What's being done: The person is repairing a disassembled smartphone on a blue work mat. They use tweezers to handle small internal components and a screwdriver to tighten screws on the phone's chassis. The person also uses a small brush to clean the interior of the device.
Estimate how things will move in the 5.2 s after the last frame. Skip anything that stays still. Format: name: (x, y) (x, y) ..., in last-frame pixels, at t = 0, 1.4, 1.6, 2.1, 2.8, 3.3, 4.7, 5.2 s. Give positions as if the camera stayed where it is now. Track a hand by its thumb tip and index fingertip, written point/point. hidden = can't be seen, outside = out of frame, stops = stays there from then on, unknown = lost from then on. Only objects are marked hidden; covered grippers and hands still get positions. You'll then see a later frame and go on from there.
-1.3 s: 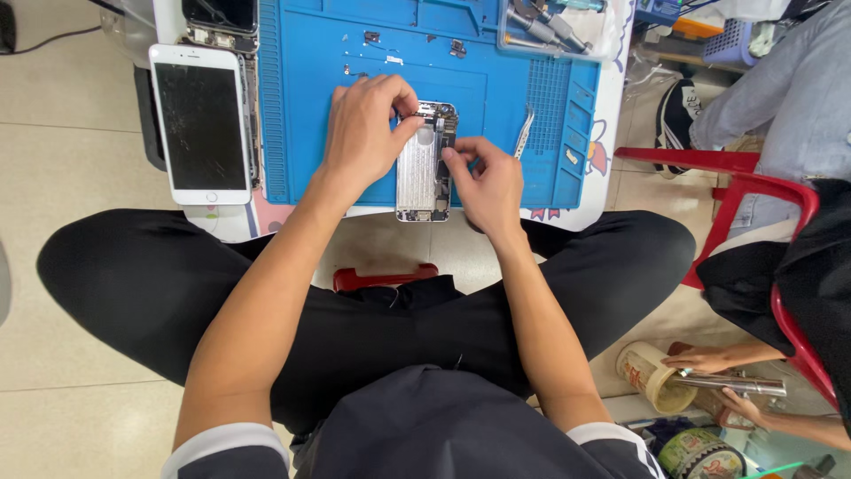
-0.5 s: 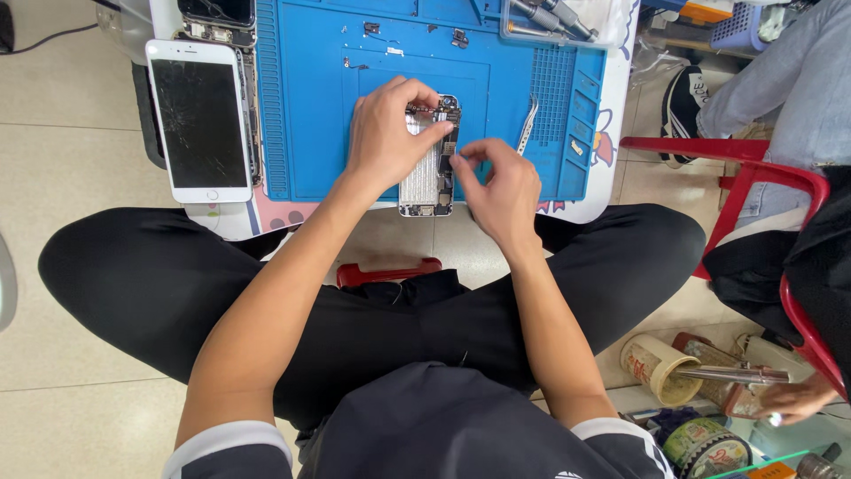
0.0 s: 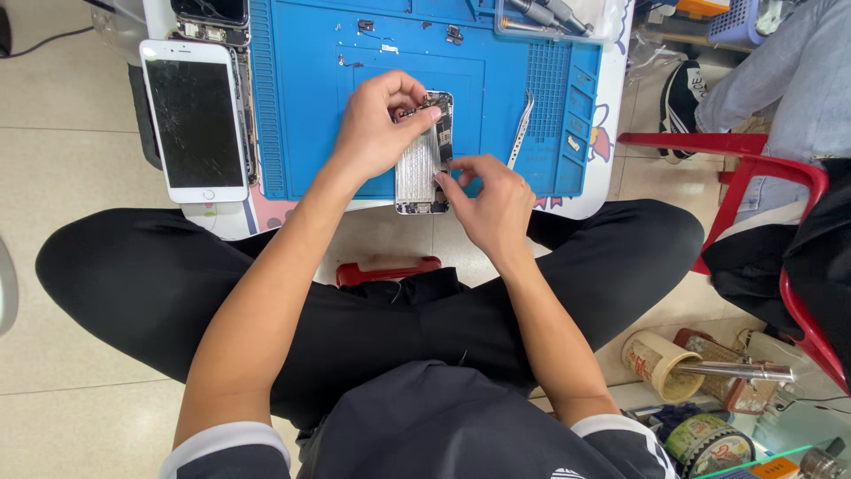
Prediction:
phone logic board: (443, 140) (471, 148) (463, 154) (444, 130) (356, 63) (285, 40) (265, 59) (275, 68)
curved metal tweezers: (521, 130) (521, 130) (521, 130) (520, 139) (497, 104) (387, 63) (378, 72) (392, 75)
left hand: (437, 112)/(424, 109) (452, 113)/(492, 111) (450, 136)/(482, 127) (453, 115)/(452, 105) (359, 44)/(356, 29) (274, 26)/(288, 19) (289, 32)/(305, 62) (333, 50)/(302, 63)
right hand: (443, 174)/(453, 165) (478, 153)/(472, 150) (473, 152)/(463, 154) (522, 127)/(536, 125) (492, 102)/(514, 60) (385, 63)/(377, 51) (371, 69)/(365, 66) (379, 64)/(371, 63)

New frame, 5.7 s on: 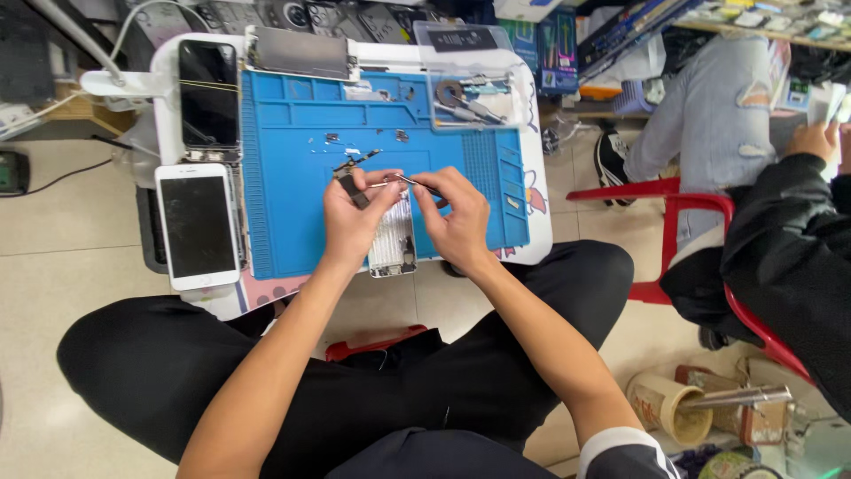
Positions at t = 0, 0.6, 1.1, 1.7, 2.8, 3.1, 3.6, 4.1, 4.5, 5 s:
phone logic board: (352, 188) (400, 197) (407, 194) (374, 181) (405, 208) (406, 190) (402, 193) stops
curved metal tweezers: (425, 188) (458, 193) (454, 188) (492, 160) (471, 162) (468, 165) (464, 172) stops
left hand: (397, 185)/(369, 184) (431, 192)/(414, 196) (425, 193)/(415, 202) (413, 178)/(388, 178) (402, 184)/(419, 173) (415, 184)/(427, 176) (416, 184)/(426, 184) (417, 187)/(428, 183) (415, 182)/(426, 186) (417, 178)/(423, 191)
right hand: (416, 185)/(409, 180) (429, 199)/(435, 191) (428, 194)/(435, 192) (474, 166)/(472, 166) (445, 169)/(448, 167) (438, 170)/(441, 172) (432, 176)/(435, 179) stops

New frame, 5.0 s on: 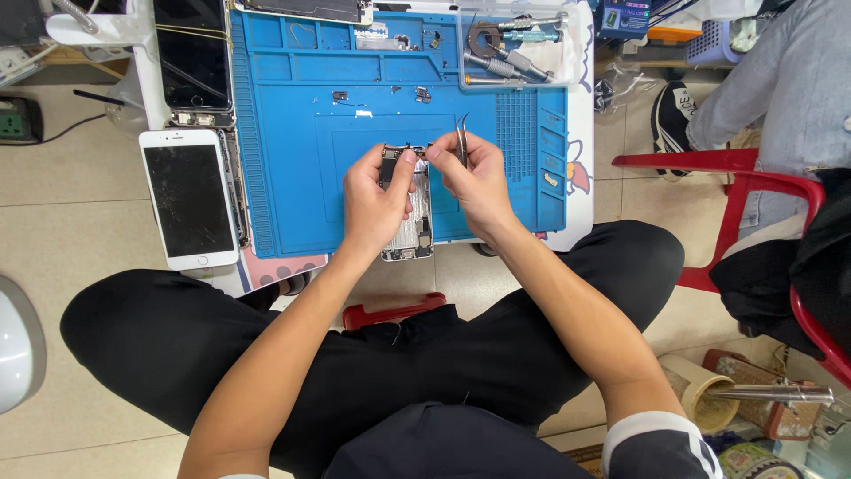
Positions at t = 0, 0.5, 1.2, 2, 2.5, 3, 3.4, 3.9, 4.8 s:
curved metal tweezers: (463, 142) (460, 141) (448, 159) (457, 160) (452, 164) (450, 165) (450, 164) (449, 166) (464, 147)

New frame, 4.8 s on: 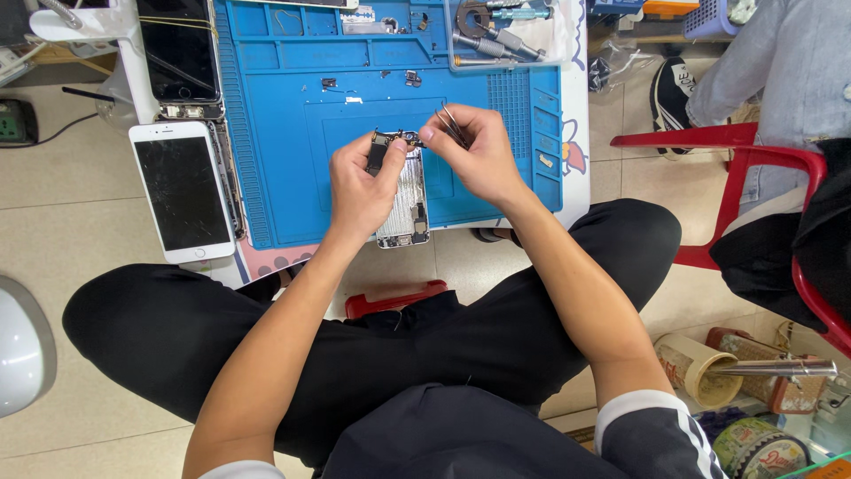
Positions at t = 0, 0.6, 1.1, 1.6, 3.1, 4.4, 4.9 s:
phone logic board: (378, 153) (377, 155) (383, 157) (389, 165) (385, 166) (381, 164) (377, 154)
curved metal tweezers: (455, 129) (460, 123) (496, 130) (446, 178) stops
left hand: (400, 139)/(412, 150) (405, 139)/(414, 145) (407, 143)/(414, 158) (410, 158)/(412, 178) (407, 152)/(387, 187) (404, 150)/(417, 165) (367, 158)/(382, 176)
right hand: (422, 129)/(424, 141) (433, 105)/(434, 130) (493, 126)/(497, 112) (419, 155)/(419, 150) (421, 155)/(421, 136) (429, 143)/(426, 154) (407, 173)/(400, 168)

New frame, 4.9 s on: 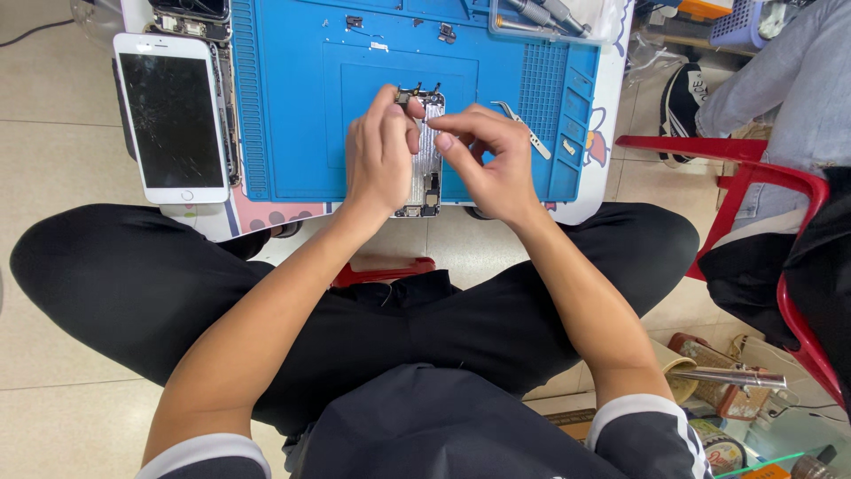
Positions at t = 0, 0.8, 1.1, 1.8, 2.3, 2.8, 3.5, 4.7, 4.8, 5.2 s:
phone logic board: (406, 109) (471, 104) (450, 129) (436, 139) (433, 142) stops
left hand: (394, 112)/(407, 135) (412, 114)/(408, 86) (409, 123)/(406, 92) (403, 109)/(400, 110) (406, 137)/(402, 106) (406, 137)/(403, 108) (411, 131)/(392, 98) (409, 133)/(392, 101) (409, 135)/(392, 97) (408, 145)/(397, 109)
right hand: (438, 134)/(430, 127) (490, 78)/(490, 68) (458, 97)/(452, 96) (444, 99)/(436, 98) (438, 108)/(434, 105) (437, 115)/(436, 102) (431, 114)/(432, 104) (422, 131)/(430, 107) stops

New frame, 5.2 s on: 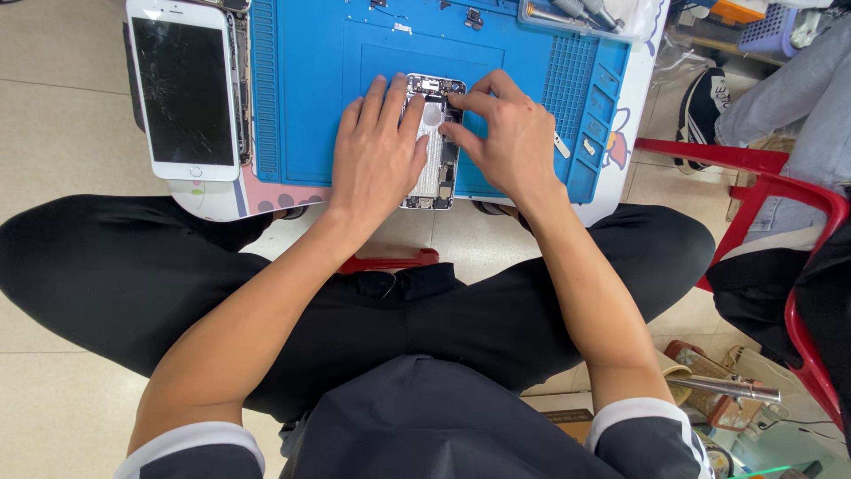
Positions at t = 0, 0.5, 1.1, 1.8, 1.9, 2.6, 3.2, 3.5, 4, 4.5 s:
left hand: (425, 135)/(417, 96) (426, 134)/(417, 86) (426, 137)/(418, 87) (423, 135)/(418, 86) (422, 134)/(418, 85) (424, 136)/(424, 87) (423, 138)/(422, 89) (422, 140)/(421, 86) (424, 140)/(421, 87) (447, 142)/(422, 82)
right hand: (442, 124)/(452, 97) (441, 122)/(452, 98) (442, 124)/(451, 98) (443, 124)/(452, 99) (443, 124)/(452, 99) (443, 124)/(451, 99) (442, 124)/(451, 99) (443, 124)/(451, 98) (459, 132)/(462, 93) (456, 161)/(460, 181)

